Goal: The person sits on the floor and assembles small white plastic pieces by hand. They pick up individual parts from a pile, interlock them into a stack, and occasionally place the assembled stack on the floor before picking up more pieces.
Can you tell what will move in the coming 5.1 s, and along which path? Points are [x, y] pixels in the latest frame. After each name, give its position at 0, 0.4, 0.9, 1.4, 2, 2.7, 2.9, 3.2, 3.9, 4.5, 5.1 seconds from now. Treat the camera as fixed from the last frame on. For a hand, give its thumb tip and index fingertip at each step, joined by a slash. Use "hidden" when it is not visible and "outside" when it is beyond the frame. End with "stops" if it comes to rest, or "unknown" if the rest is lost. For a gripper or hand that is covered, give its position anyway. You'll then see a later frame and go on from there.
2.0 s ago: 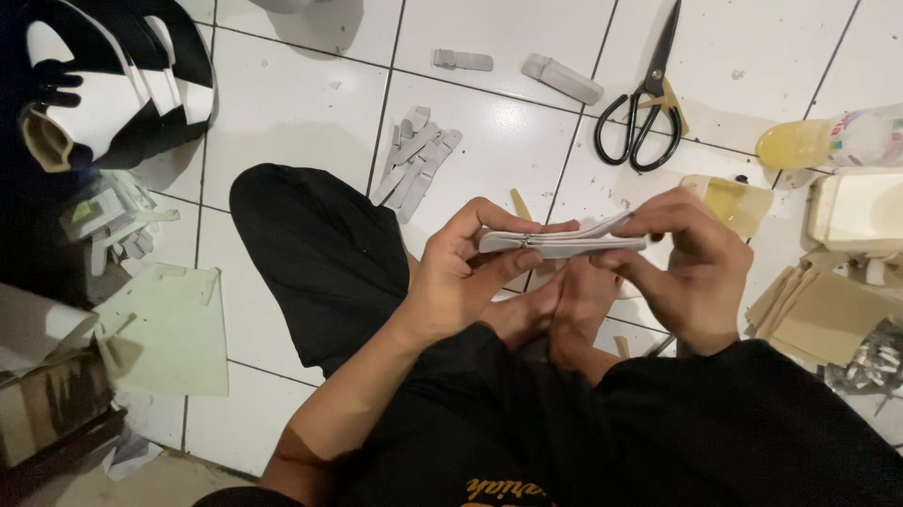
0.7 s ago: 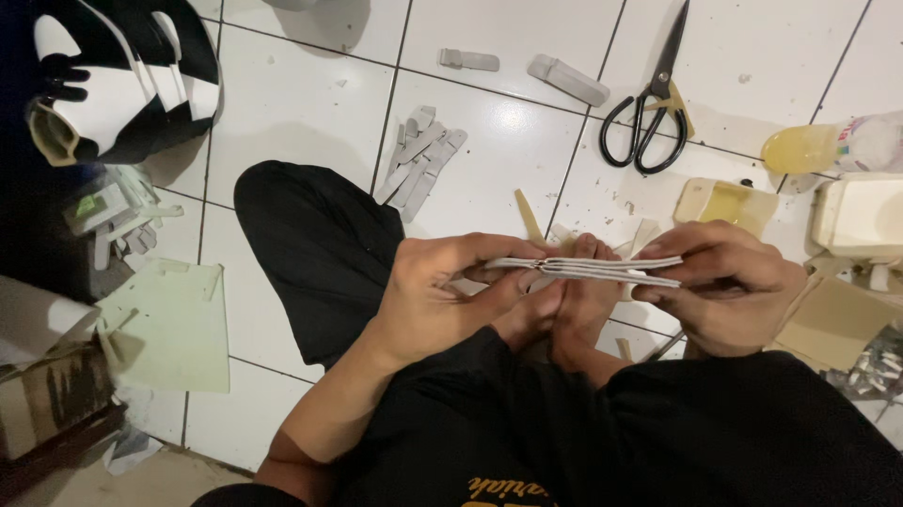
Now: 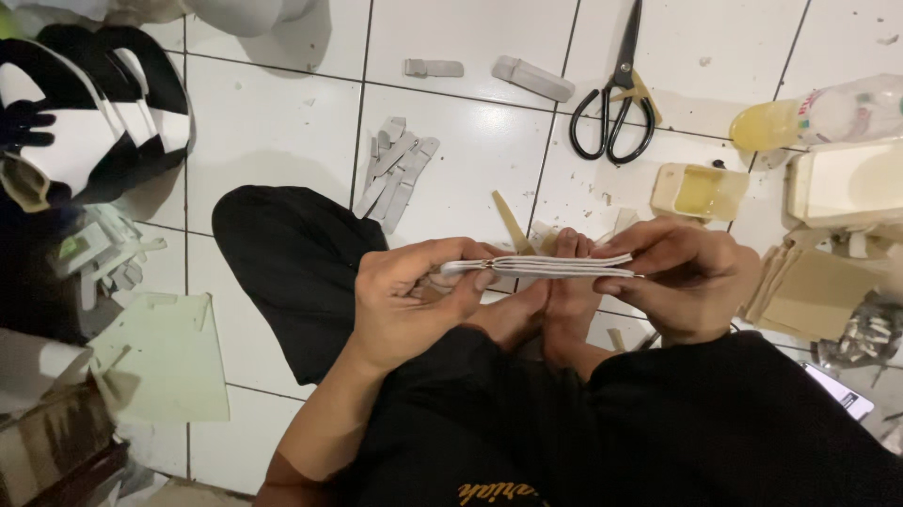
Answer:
white strap with buckle: [542, 261] [542, 251] [549, 240] [524, 212] [508, 219] [523, 69] [527, 76] [521, 76] hidden hidden hidden
white strap with buckle: [536, 270] [534, 260] [538, 248] [517, 215] [497, 218] [463, 256] [449, 264] [460, 301] [460, 215] [502, 229] [500, 215]
white strap with buckle: hidden hidden hidden hidden hidden hidden hidden hidden [519, 185] [536, 196] [511, 240]
left hand: [492, 278]/[487, 250] [486, 265]/[482, 249] [487, 253]/[482, 236] [479, 211]/[479, 204] [470, 212]/[469, 206] [449, 248]/[446, 249] [446, 259]/[446, 262] [457, 299]/[459, 294] [437, 215]/[434, 214] [479, 223]/[487, 217] [485, 222]/[496, 200]
right hand: [600, 297]/[636, 283] [592, 285]/[628, 269] [595, 267]/[654, 220] [580, 219]/[610, 189] [529, 236]/[528, 204] [542, 84]/[546, 64] [543, 95]/[551, 69] [410, 200]/[396, 186] [501, 211]/[523, 137] [536, 198]/[539, 175] [498, 269]/[489, 235]

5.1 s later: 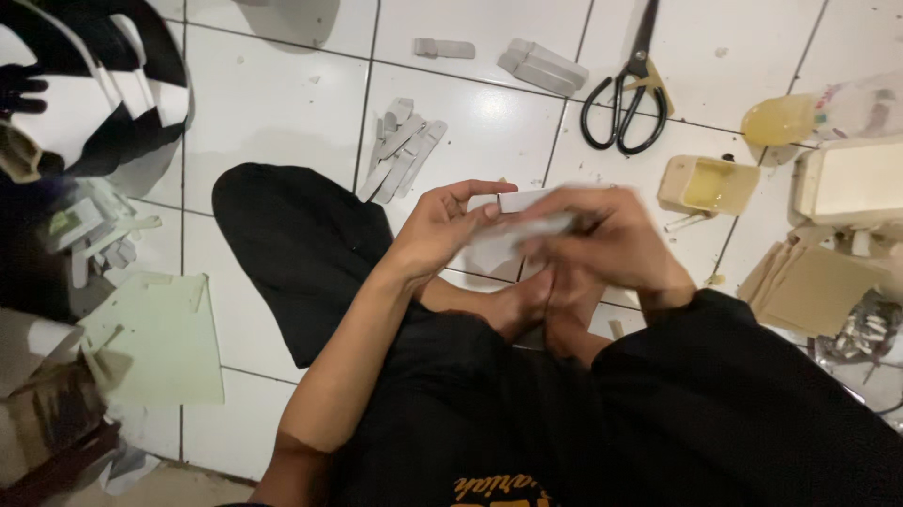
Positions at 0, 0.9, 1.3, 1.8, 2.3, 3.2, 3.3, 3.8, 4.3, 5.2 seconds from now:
white strap with buckle: [515, 203] [529, 231] [541, 241] [551, 234] [568, 244] [573, 240] [574, 240] [587, 255] [580, 270] [571, 267]
white strap with buckle: [529, 228] [539, 243] [550, 253] [549, 245] [567, 251] [572, 247] [574, 247] [587, 262] [580, 277] [571, 274]
left hand: [500, 209]/[510, 187] [508, 254]/[526, 218] [503, 258]/[506, 243] [503, 249]/[503, 229] [511, 242]/[518, 229] [503, 240]/[524, 232] [513, 246]/[527, 237] [524, 268]/[524, 245] [517, 275]/[523, 255] [525, 277]/[527, 256]
right hand: [514, 258]/[507, 222] [557, 256]/[567, 250] [576, 263]/[582, 251] [604, 259]/[633, 255] [622, 279]/[693, 243] [625, 251]/[651, 223] [622, 250]/[651, 231] [631, 253]/[669, 246] [624, 289]/[648, 262] [624, 285]/[641, 263]

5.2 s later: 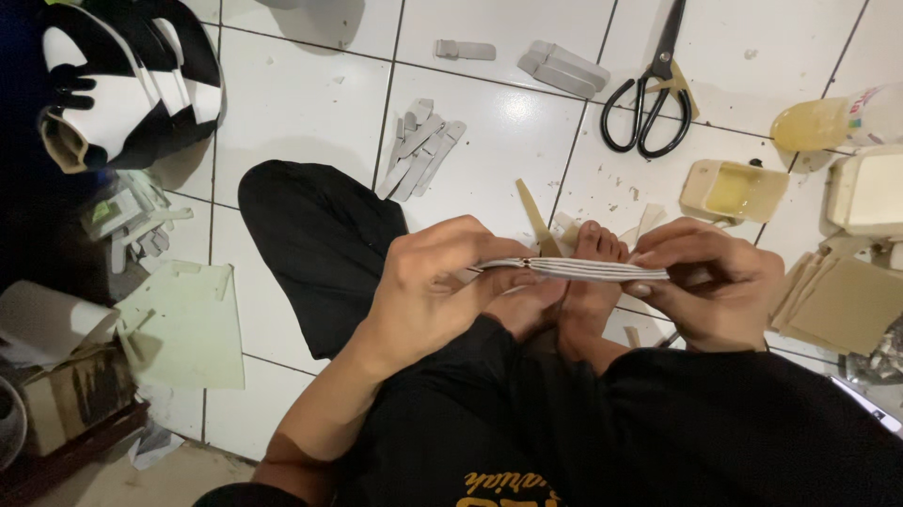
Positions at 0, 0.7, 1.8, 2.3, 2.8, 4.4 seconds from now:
white strap with buckle: [571, 265] [574, 246] [588, 276] [568, 242] [531, 219] [483, 241]
white strap with buckle: [571, 272] [576, 253] [594, 284] [568, 250] [537, 222] hidden
left hand: [522, 274]/[524, 252] [529, 229]/[534, 225] [534, 279]/[534, 265] [532, 247]/[532, 234] [502, 227]/[503, 199] [481, 233]/[477, 231]
right hand: [628, 285]/[645, 263] [631, 280]/[660, 247] [633, 285]/[639, 270] [610, 262]/[624, 226] [563, 246]/[568, 210] [559, 2]/[564, 3]

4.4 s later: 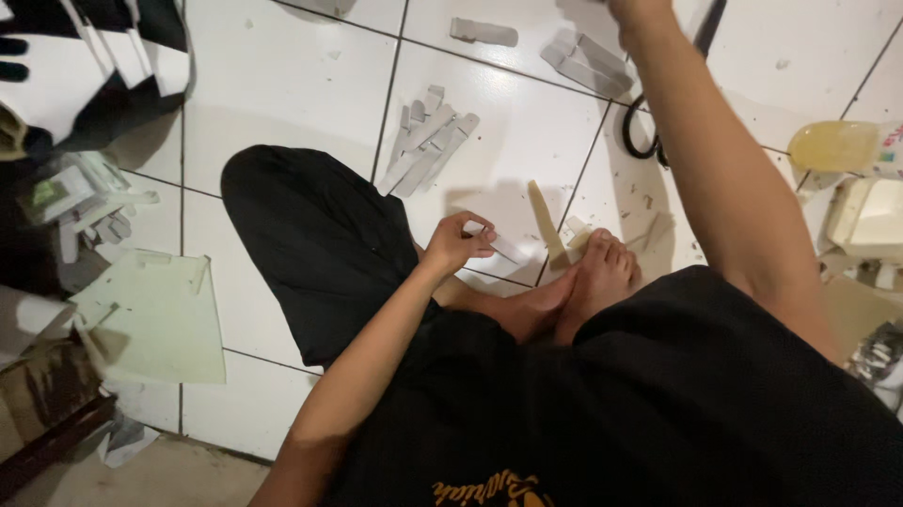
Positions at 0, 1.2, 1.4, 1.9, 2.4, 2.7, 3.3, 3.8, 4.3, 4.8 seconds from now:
white strap with buckle: hidden [518, 139] [554, 179] [582, 187] [596, 230] [601, 228] [602, 228] [702, 278] [724, 264] [755, 277]
stack of white straps: [587, 65] [587, 65] [587, 65] [587, 65] [587, 65] [607, 81] [594, 93] [647, 179] [666, 223] [703, 277]
left hand: [497, 235]/[492, 231] [489, 227]/[485, 221] [498, 230]/[487, 212] [577, 184]/[556, 180] [582, 92]/[607, 78] [588, 88]/[602, 82] [581, 89]/[593, 96] [673, 203]/[665, 184] [688, 236]/[683, 202] [717, 308]/[737, 296]
right hand: outside [501, 127]/[511, 139] [545, 171]/[545, 175] [604, 184]/[602, 186] [603, 227]/[600, 228] [610, 225]/[607, 221] [611, 223]/[609, 223] [699, 287]/[711, 270] [704, 264]/[760, 224] [765, 325]/[754, 314]

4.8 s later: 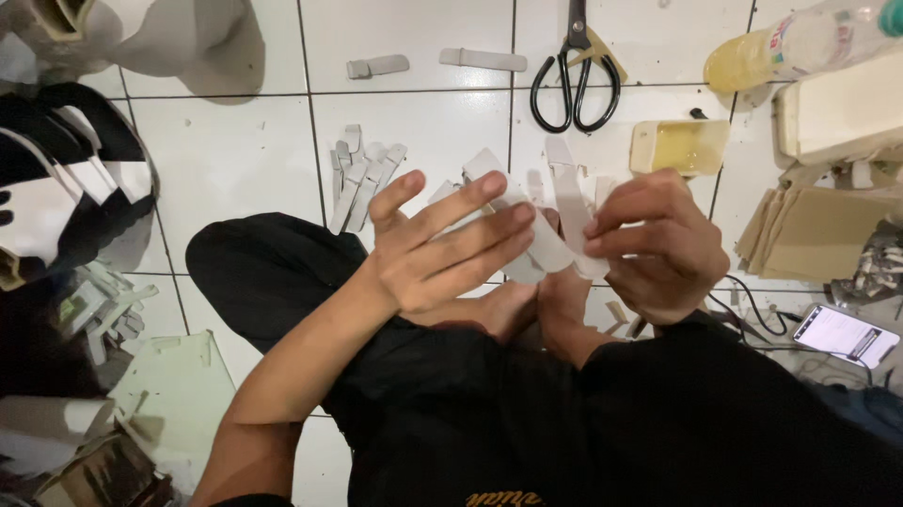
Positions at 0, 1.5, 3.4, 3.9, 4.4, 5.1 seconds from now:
white strap with buckle: [573, 208] [492, 178] [540, 49] [611, 89] [560, 141] [564, 171]
stack of white straps: [519, 223] [465, 160] [483, 42] [500, 31] [479, 43] [479, 43]
left hand: [519, 248]/[535, 232] [466, 136]/[478, 141] [396, 4]/outside [479, 31]/[483, 17] [395, 10]/[403, 4] [442, 251]/[450, 217]
right hand: [592, 251]/[589, 244] [497, 155]/[500, 147] [525, 37]/[532, 47] [594, 100]/[598, 71] [563, 122]/[537, 126] [575, 144]/[580, 132]

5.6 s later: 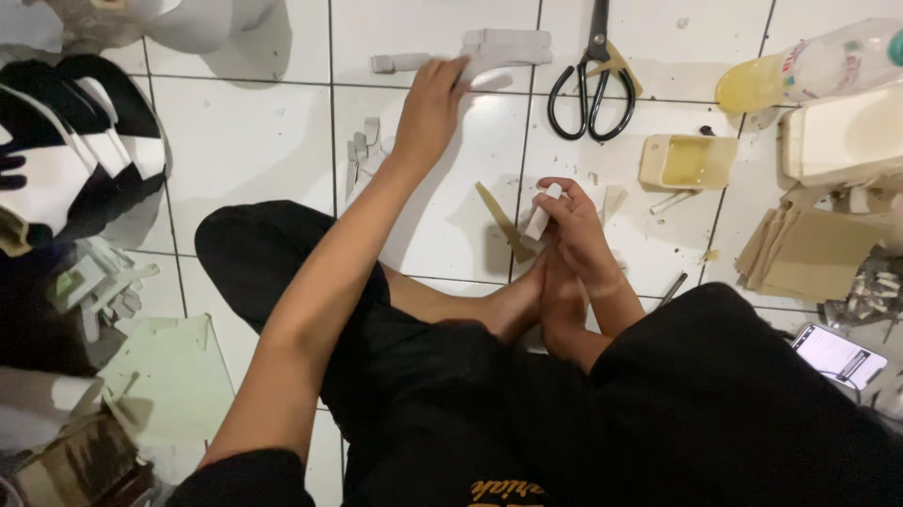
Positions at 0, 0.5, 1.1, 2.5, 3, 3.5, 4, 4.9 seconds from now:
white strap with buckle: hidden outside outside [502, 20] [573, 141] [605, 162] [605, 199] [613, 228]
white strap with buckle: [543, 211] [548, 211] [548, 216] [520, 201] [564, 171] [597, 183] [606, 219] [618, 242]
stack of white straps: [508, 46] [521, 47] [525, 51] [657, 43] stops
left hand: [464, 84]/[465, 58] [510, 69]/[510, 19] [478, 75]/[503, 53] [491, 34]/[484, 38] [535, 152]/[575, 151] [558, 188]/[554, 197] [534, 239]/[563, 202] [551, 250]/[562, 228]
right hand: [539, 194]/[541, 183] [547, 192]/[547, 184] [547, 199]/[547, 190] [532, 199]/[523, 191] [560, 165]/[578, 155] [634, 186]/[650, 176] [663, 223]/[669, 206] [675, 249]/[696, 229]

